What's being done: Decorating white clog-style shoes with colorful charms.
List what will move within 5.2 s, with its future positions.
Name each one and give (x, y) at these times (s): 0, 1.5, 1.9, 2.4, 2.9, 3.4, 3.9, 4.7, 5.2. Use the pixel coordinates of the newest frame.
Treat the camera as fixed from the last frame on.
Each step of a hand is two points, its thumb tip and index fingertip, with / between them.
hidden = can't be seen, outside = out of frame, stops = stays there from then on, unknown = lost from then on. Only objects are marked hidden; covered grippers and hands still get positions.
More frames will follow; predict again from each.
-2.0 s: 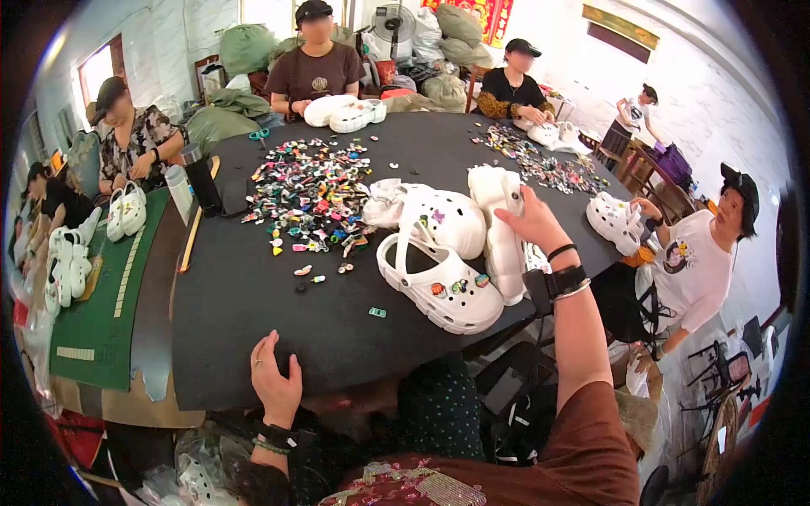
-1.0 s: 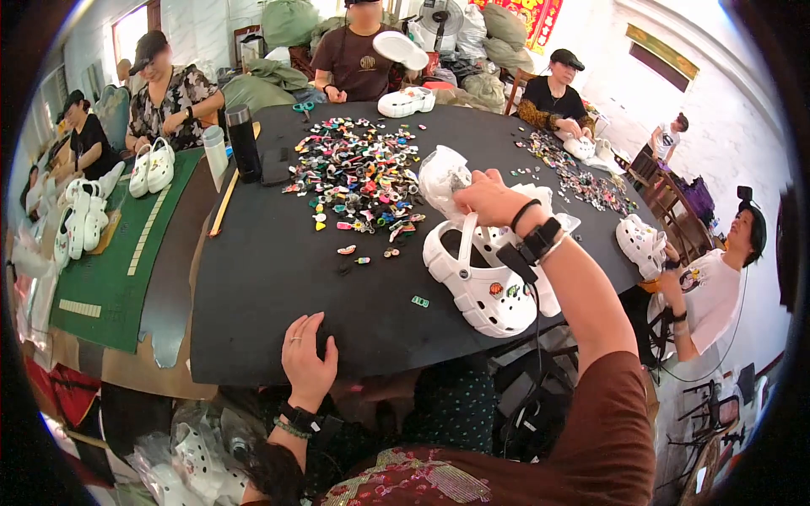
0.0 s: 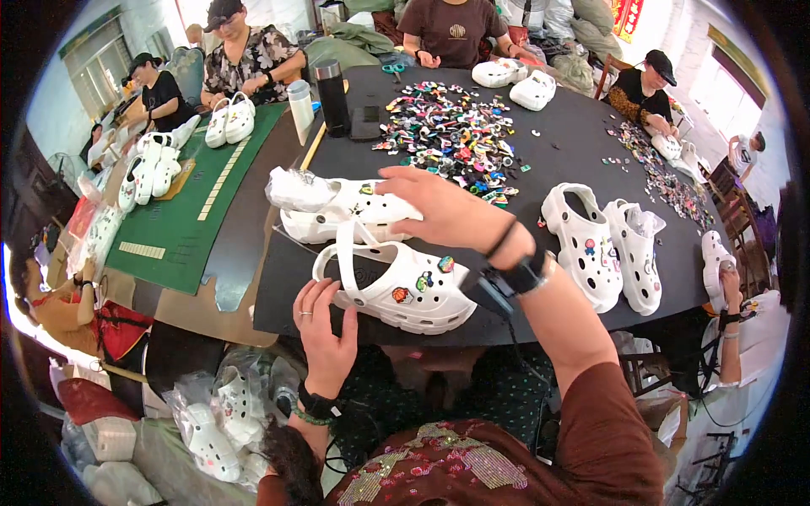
small oval multicolored charm: hidden hidden hidden hidden (454, 219) (436, 190) (389, 215) stops
left hand: (350, 310)/(334, 285) (340, 203)/(339, 182) (340, 205)/(343, 183) (340, 210)/(346, 190) (339, 216)/(348, 200) (339, 211)/(349, 192) (341, 209)/(349, 189) (346, 213)/(358, 193) (368, 208)/(350, 179)
right hand: (397, 230)/(381, 191) (419, 317)/(425, 269) (426, 471)/(352, 479) (470, 289)/(460, 278) (452, 226)/(458, 221) (441, 205)/(446, 199) (394, 216)/(397, 210) (396, 225)/(383, 181) (391, 220)/(386, 195)

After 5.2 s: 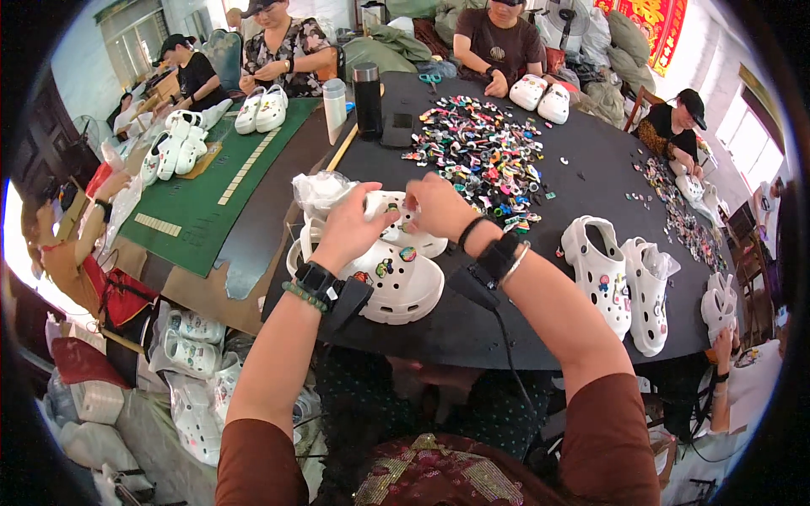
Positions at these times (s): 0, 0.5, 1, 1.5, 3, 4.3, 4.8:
pink square charm: hidden hidden hidden hidden (462, 244) (399, 287) (396, 289)
right hand: (411, 231)/(409, 204) (413, 226)/(410, 219) (405, 231)/(395, 179) (446, 216)/(447, 186) (461, 260)/(462, 247) (400, 287)/(399, 281) (399, 292)/(401, 280)

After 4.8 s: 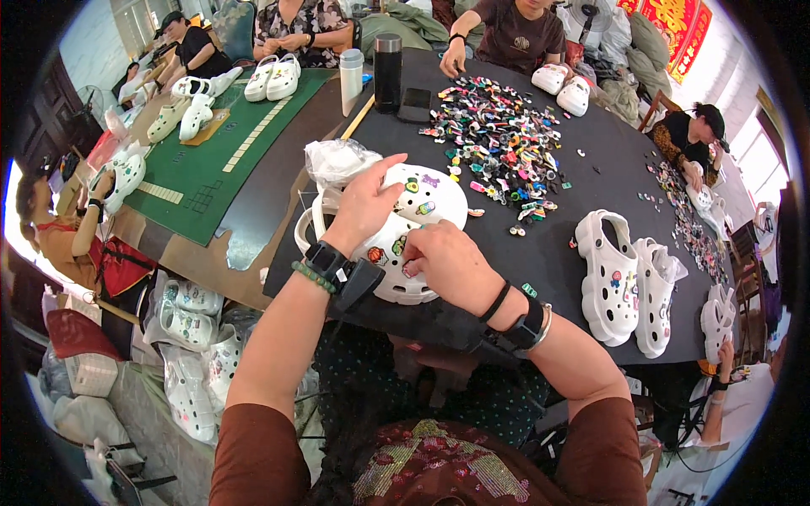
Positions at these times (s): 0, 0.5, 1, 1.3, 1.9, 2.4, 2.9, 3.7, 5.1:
pair of white clogs with avocado and butterfly charms: (397, 228) (399, 231) (400, 229) (398, 229) (387, 224) (386, 227) (384, 229) (308, 211) (300, 182)
left hand: (401, 187)/(402, 158) (398, 189)/(403, 163) (397, 185)/(401, 164) (390, 175)/(389, 156) (339, 148)/(338, 132) (328, 183)/(337, 150) (339, 213)/(341, 186) (274, 228)/(267, 229) (277, 183)/(265, 193)
right hand: (411, 271)/(415, 259) (415, 261)/(411, 212) (434, 259)/(446, 221) (489, 278)/(496, 264) (487, 283)/(491, 274) (485, 283)/(489, 272) (488, 285)/(492, 275) (496, 287)/(498, 277) (495, 290)/(497, 277)

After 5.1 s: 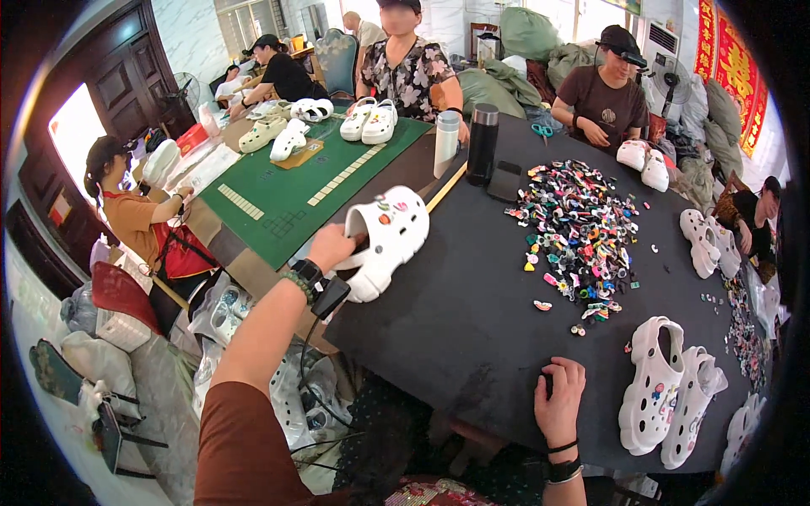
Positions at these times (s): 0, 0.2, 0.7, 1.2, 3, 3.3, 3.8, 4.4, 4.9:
pair of white clogs with avocado and butterfly charms: (383, 238) (390, 241) (372, 239) (328, 150) (387, 191) stops
pair of white clogs with pink and blue charms: (668, 393) (668, 393) (668, 393) (668, 393) (661, 388) (658, 382) (660, 380) (463, 341) (476, 351)
left hand: (361, 233)/(348, 238) (365, 238)/(341, 233) (343, 244)/(339, 246) (306, 179)/(305, 178) (408, 313)/(407, 294) (408, 314)/(406, 295) (419, 321)/(415, 301) (379, 311)/(378, 287) (470, 322)/(471, 294)
right hand: (544, 382)/(549, 371) (545, 383)/(551, 373) (544, 384)/(549, 374) (543, 387)/(548, 375) (676, 391)/(693, 366) (669, 384)/(669, 350) (672, 387)/(673, 370) (481, 330)/(472, 321) (581, 344)/(586, 327)

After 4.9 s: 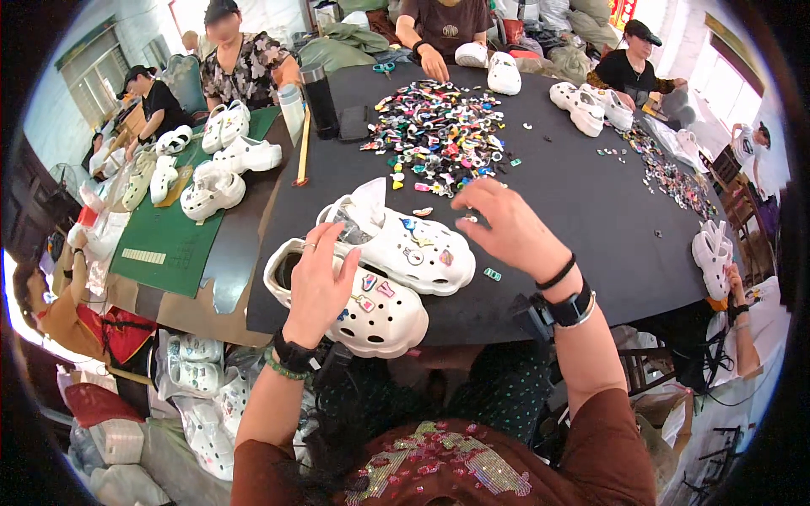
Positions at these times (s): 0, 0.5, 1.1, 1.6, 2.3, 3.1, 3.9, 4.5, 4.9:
round pale pink charm: (445, 257) (457, 259) (450, 253) (448, 243) (448, 236) (486, 180) hidden hidden hidden
left hand: (354, 251)/(343, 226) (371, 252)/(362, 233) (373, 255)/(369, 242) (365, 251)/(370, 246) stops
right hand: (466, 225)/(463, 208) (447, 284)/(453, 250) (447, 268)/(445, 250) (448, 252)/(446, 244) (449, 240)/(448, 234) (482, 180)/(487, 174) (391, 299)/(391, 281) (398, 294)/(392, 287) (390, 285)/(393, 280)

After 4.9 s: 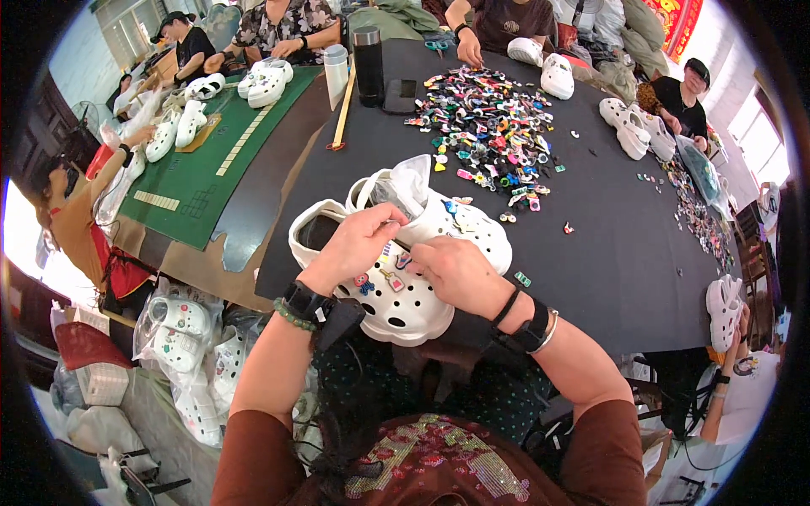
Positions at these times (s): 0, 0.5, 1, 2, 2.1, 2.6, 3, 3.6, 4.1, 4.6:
left hand: (396, 227)/(400, 227) (395, 228)/(399, 225) (397, 234)/(399, 231) (399, 228)/(399, 223) (406, 230)/(408, 223) (416, 222)/(419, 218) (413, 223)/(416, 220) (407, 228)/(408, 223) (401, 228)/(404, 225) (401, 225)/(404, 223)
right hand: (416, 271)/(419, 266) (420, 300)/(425, 267) (415, 284)/(426, 272) (413, 285)/(416, 270) (425, 300)/(425, 270) (444, 283)/(450, 257) (434, 276)/(448, 261) (422, 268)/(439, 266) (409, 277)/(429, 258) (416, 290)/(436, 276)

